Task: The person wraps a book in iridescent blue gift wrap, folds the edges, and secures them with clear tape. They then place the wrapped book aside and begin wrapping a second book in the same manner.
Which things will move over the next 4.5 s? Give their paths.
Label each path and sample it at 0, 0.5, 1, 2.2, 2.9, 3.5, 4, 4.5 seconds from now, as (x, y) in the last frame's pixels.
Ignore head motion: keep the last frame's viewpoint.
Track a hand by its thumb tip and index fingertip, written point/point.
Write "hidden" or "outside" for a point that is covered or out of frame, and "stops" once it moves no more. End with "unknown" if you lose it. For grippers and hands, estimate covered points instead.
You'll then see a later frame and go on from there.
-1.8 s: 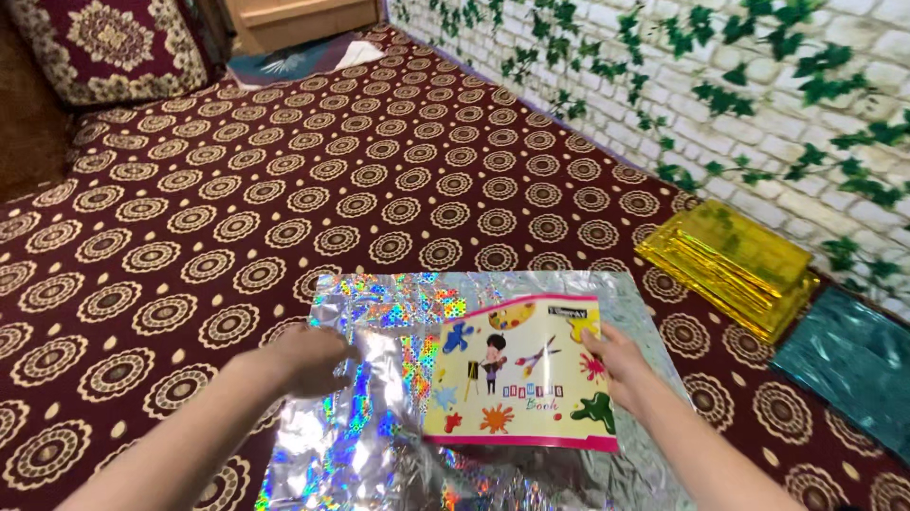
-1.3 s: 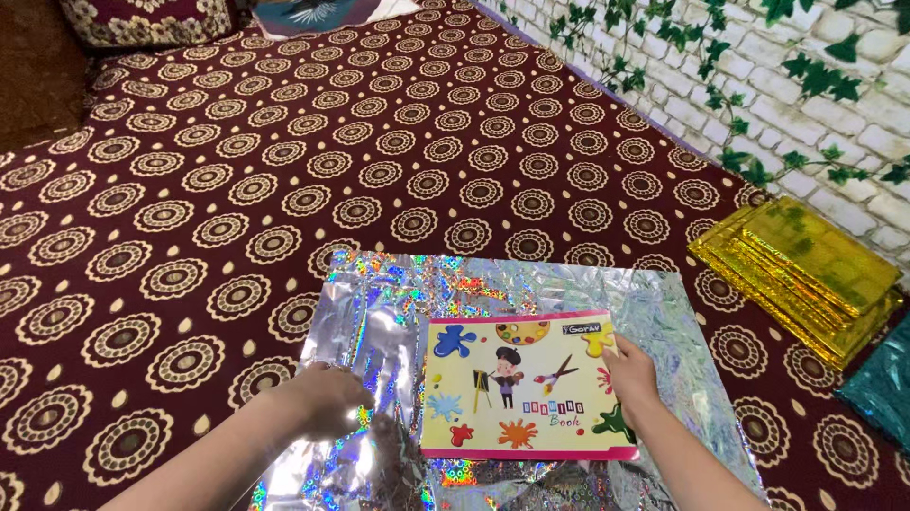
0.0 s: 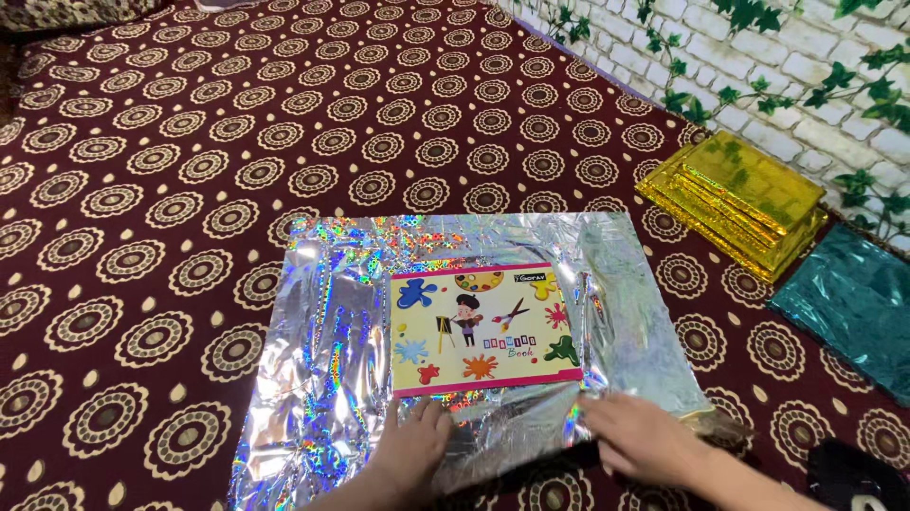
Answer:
iridescent blue and silver wrapping sheet: (476, 390) (477, 360) (470, 370) (484, 424) (487, 374) (480, 368) (479, 377) (465, 379)
left hand: (436, 491)/(441, 416) (388, 385)/(396, 375) (405, 364)/(396, 341) (280, 432)/(289, 415) (304, 368)/(300, 363) (475, 464)/(493, 412) (489, 467)/(485, 407) (491, 448)/(477, 390)
right hand: (602, 444)/(594, 424) (610, 337)/(604, 317) (662, 350)/(649, 332) (755, 443)/(734, 425) (674, 339)/(679, 336) (691, 304)/(677, 320) (760, 381)/(714, 396) (731, 452)/(725, 441)

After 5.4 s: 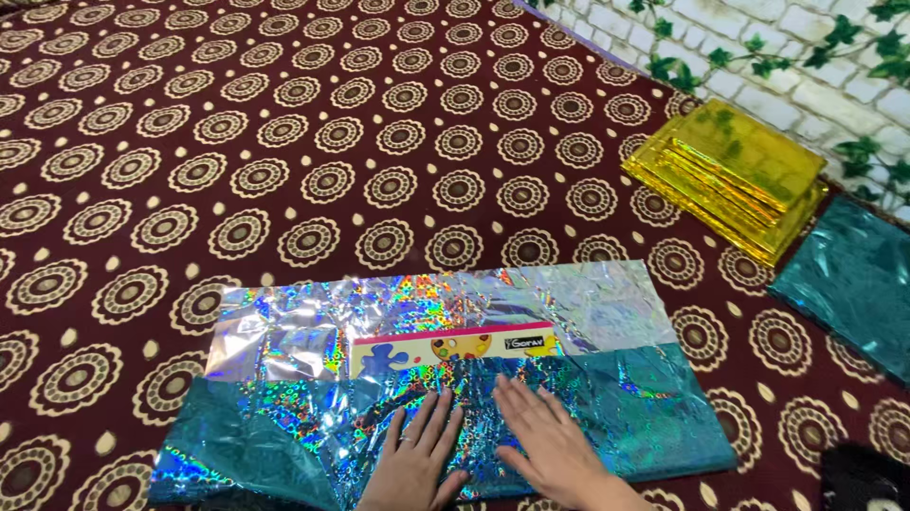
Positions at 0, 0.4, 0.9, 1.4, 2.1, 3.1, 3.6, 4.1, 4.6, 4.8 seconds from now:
iridescent blue and silver wrapping sheet: (444, 383) (453, 379) (448, 384) (433, 385) (445, 395) (449, 407) (455, 406) (461, 404) (476, 409) (473, 410)
left hand: (469, 473)/(457, 408) (452, 439)/(459, 403) (459, 446)/(463, 415) (452, 473)/(450, 412) (377, 377)/(413, 343) (259, 335)/(282, 307) (261, 375)/(269, 355) (256, 358)/(263, 297) (270, 362)/(249, 365) (276, 353)/(269, 358)
right hand: (499, 451)/(498, 388) (503, 298)/(501, 278) (466, 309)/(463, 281) (458, 346)/(438, 321) (500, 390)/(452, 356) (640, 333)/(607, 307) (655, 347)/(587, 314) (649, 336)/(600, 305) (663, 344)/(611, 313) (665, 346)/(615, 315)

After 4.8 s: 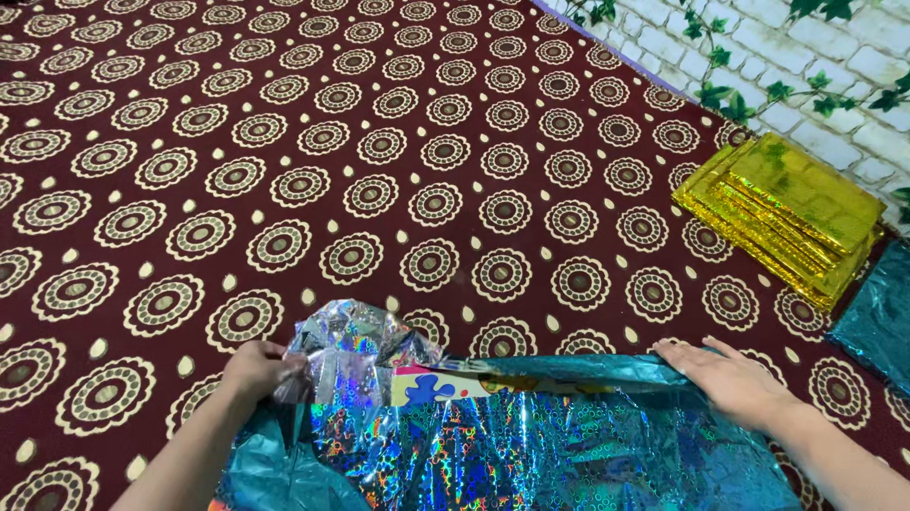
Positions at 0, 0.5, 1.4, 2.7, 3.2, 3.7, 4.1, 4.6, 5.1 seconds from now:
iridescent blue and silver wrapping sheet: (505, 436) (492, 445) (494, 446) (488, 442) (485, 443) (484, 441) (499, 444) (478, 443) (480, 451)
left hand: (305, 361)/(296, 365) (308, 363)/(309, 324) (462, 450)/(464, 398) (488, 468)/(487, 398) (467, 443)/(489, 408) outside/(523, 486) outside/(532, 459) (408, 437)/(380, 405) (462, 498)/(451, 422)
right hand: (706, 386)/(655, 348) (699, 402)/(630, 354) (683, 451)/(626, 401) (550, 451)/(530, 388) (562, 443)/(533, 421) (551, 433)/(540, 409) (559, 430)/(549, 411) (538, 460)/(539, 418) (538, 475)/(537, 426)

